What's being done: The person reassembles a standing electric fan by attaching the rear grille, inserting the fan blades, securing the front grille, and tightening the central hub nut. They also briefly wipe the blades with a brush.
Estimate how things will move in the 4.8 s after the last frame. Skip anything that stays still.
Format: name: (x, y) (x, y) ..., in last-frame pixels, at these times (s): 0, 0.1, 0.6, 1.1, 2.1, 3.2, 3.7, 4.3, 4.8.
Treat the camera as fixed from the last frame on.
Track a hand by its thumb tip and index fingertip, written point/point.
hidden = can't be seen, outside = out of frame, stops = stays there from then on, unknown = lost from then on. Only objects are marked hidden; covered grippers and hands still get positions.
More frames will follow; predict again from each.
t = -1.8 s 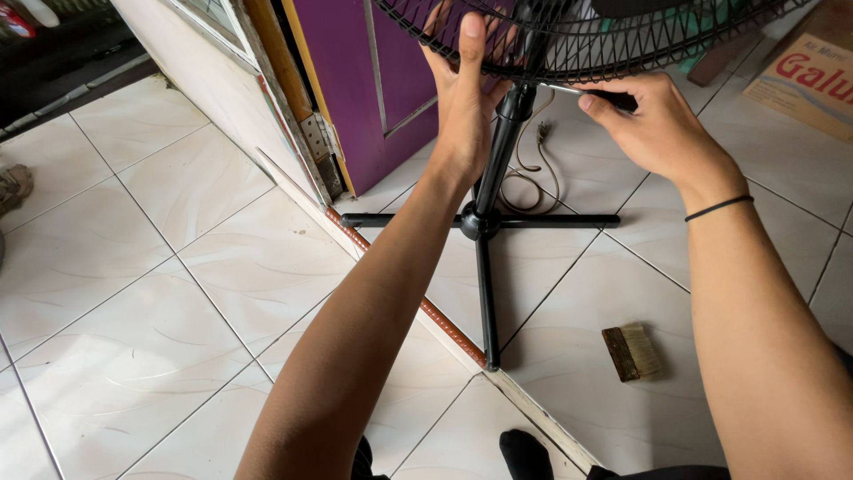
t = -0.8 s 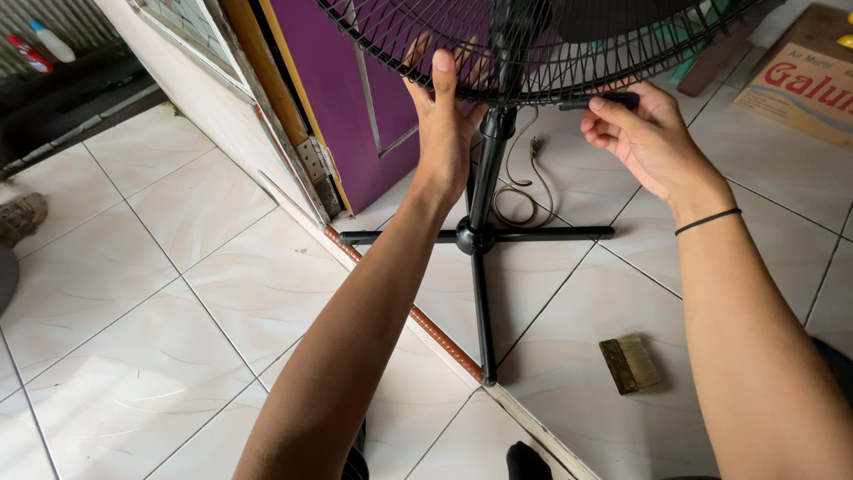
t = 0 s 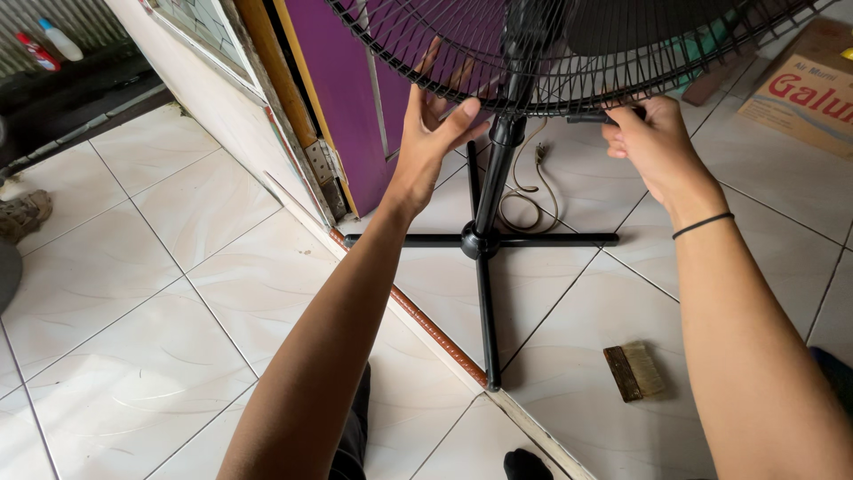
left hand: (466, 106)/(437, 56) (463, 114)/(437, 57) (458, 101)/(465, 103) (463, 113)/(465, 100) (470, 111)/(478, 120) (468, 110)/(479, 115) (466, 109)/(478, 119) stops
right hand: (603, 103)/(613, 123) (604, 112)/(617, 123) (603, 111)/(604, 123) (593, 120)/(606, 130) (599, 112)/(599, 137) (592, 124)/(593, 128) (594, 115)/(603, 133) (598, 114)/(609, 127) (588, 120)/(598, 130)

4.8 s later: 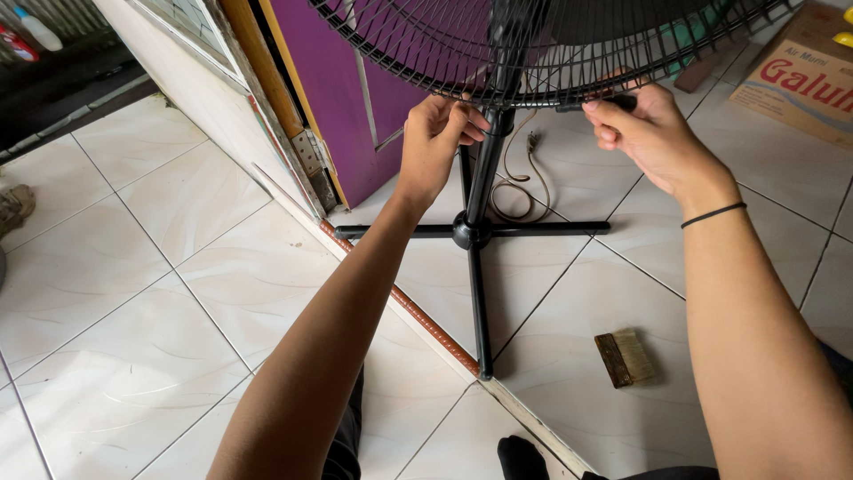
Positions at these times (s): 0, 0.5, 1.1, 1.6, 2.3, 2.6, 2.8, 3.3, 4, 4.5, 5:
right hand: (587, 108)/(598, 117) (598, 99)/(596, 128) (599, 95)/(609, 121) (596, 106)/(601, 116) (582, 120)/(586, 114) (587, 102)/(587, 126) (587, 106)/(596, 123) (591, 104)/(597, 113) (588, 114)/(591, 113) (583, 114)/(582, 121) (581, 107)/(578, 127)

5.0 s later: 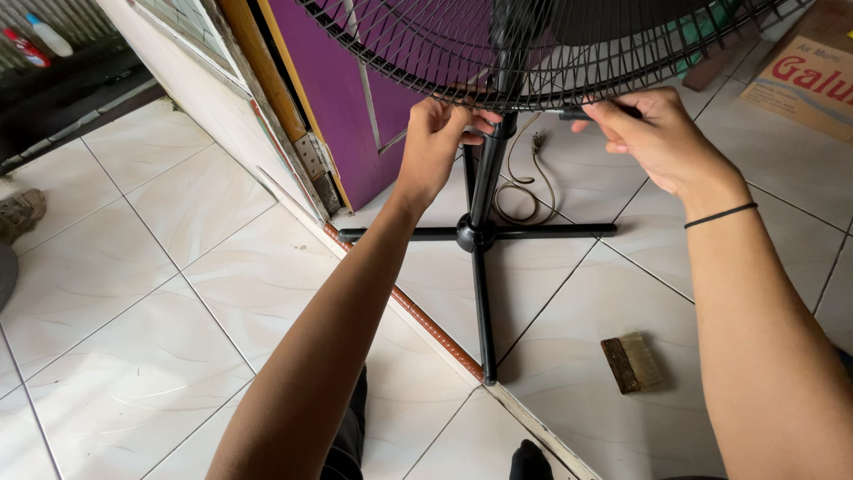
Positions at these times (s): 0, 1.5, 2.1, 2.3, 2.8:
right hand: (586, 107)/(584, 127) (588, 109)/(593, 102) (590, 122)/(590, 118) (586, 116)/(585, 103) (592, 102)/(597, 130)

